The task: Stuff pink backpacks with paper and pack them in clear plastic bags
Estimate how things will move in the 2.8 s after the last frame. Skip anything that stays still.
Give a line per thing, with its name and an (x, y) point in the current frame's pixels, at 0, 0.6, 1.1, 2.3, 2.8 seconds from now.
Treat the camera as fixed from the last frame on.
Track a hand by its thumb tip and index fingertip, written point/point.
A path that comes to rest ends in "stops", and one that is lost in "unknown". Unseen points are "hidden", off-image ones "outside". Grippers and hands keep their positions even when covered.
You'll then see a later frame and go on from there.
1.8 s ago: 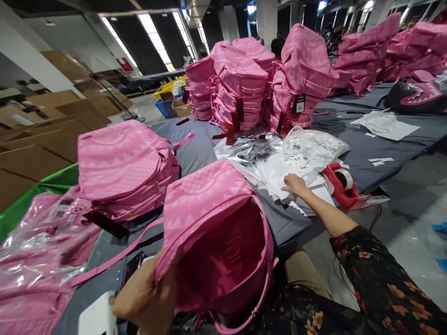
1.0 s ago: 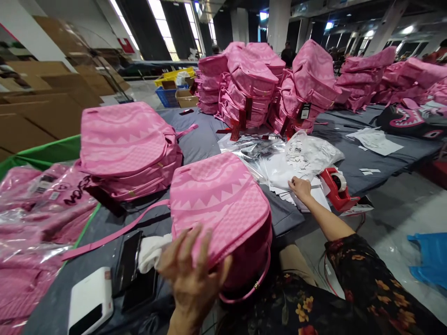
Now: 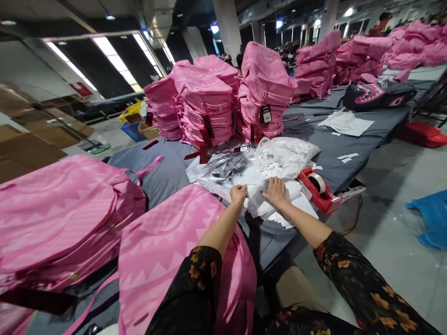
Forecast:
large white paper sheets: (262, 197) (277, 197) (262, 203) (266, 198) (265, 187)
left hand: (247, 183)/(246, 190) (267, 210)/(267, 213) (247, 210)/(243, 210) (258, 220)/(258, 216) (262, 207)/(262, 204)
right hand: (264, 190)/(269, 182) (293, 192)/(291, 194) (263, 204)/(263, 197) (269, 201)/(265, 188) (265, 172)/(262, 164)

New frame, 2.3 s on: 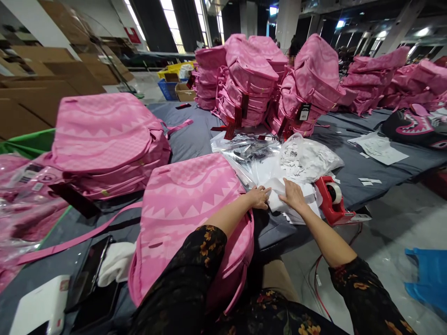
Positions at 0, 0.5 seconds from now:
large white paper sheets: (278, 193) (284, 182)
left hand: (265, 209)/(265, 206) (276, 197)/(274, 196)
right hand: (280, 196)/(280, 184) (291, 167)/(290, 159)

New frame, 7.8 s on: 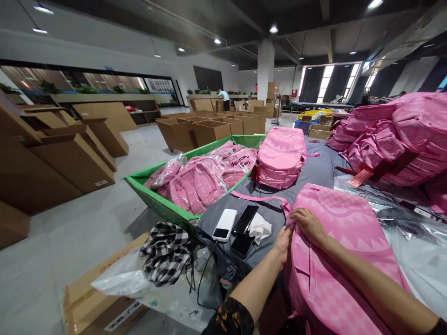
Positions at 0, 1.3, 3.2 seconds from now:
pink backpack: (340, 256) (370, 257) (359, 248)
right hand: (297, 220)/(288, 220) (385, 334)/(368, 316) (333, 321)/(323, 319)

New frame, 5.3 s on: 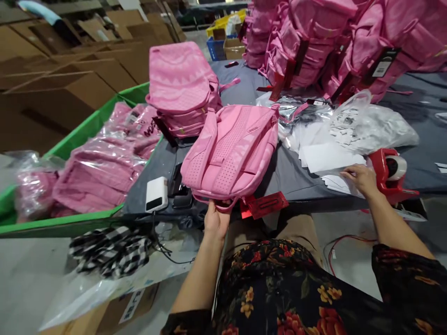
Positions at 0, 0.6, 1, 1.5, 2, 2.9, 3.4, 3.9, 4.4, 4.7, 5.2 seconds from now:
small white tissue paper: hidden hidden hidden (351, 181) (325, 214) (272, 206) (247, 200) (248, 199) (247, 199) (241, 204) (242, 204)
red hang tags: (265, 205) (269, 195) (258, 210) (266, 200) (260, 228) (260, 230) (248, 204) hidden hidden hidden hidden
left hand: (213, 196)/(220, 197) (251, 203)/(243, 205) (235, 208)/(233, 211) (251, 204)/(248, 202) (256, 206)/(250, 203) (251, 213)/(256, 208) (246, 208)/(242, 207) (242, 203)/(242, 199) (243, 196)/(244, 196) (239, 201)/(241, 201) (242, 198)/(243, 198)
right hand: (339, 170)/(345, 175) (348, 170)/(353, 174) (362, 166)/(363, 168) (343, 170)/(347, 173) (333, 201)/(336, 206) (260, 191)/(272, 195) (244, 201)/(250, 200) (244, 201)/(253, 200) (245, 194)/(248, 196) (242, 203)/(240, 203) (246, 206)/(243, 206)

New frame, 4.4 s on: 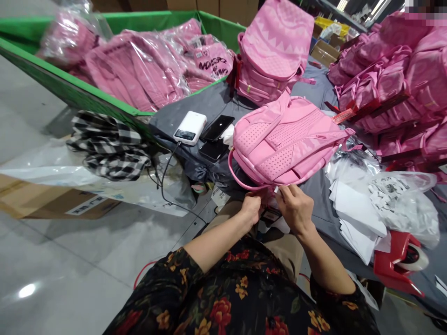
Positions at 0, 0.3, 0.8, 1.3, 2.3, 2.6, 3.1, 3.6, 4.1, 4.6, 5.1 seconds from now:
small white tissue paper: (272, 195) (263, 196) (266, 197) (267, 196) (275, 203) (275, 211) (274, 215) (272, 214) (273, 203) (275, 206) (270, 205)
left hand: (269, 190)/(266, 190) (266, 193)/(264, 193) (270, 192)/(268, 192) (269, 194)/(267, 196) (278, 198)/(274, 195) (277, 200)/(269, 197) (277, 202)/(266, 198) (275, 199)/(266, 195) (281, 199)/(273, 198) (274, 196)/(272, 193) (275, 195)/(270, 195)
right hand: (278, 191)/(276, 194) (265, 196)/(263, 194) (269, 202)/(266, 199) (271, 195)/(268, 197) (291, 198)/(288, 197) (393, 249)/(389, 249) (406, 277)/(408, 287) (395, 270)/(393, 288) (277, 197)/(280, 202) (279, 196)/(280, 199) (274, 199)/(274, 199)

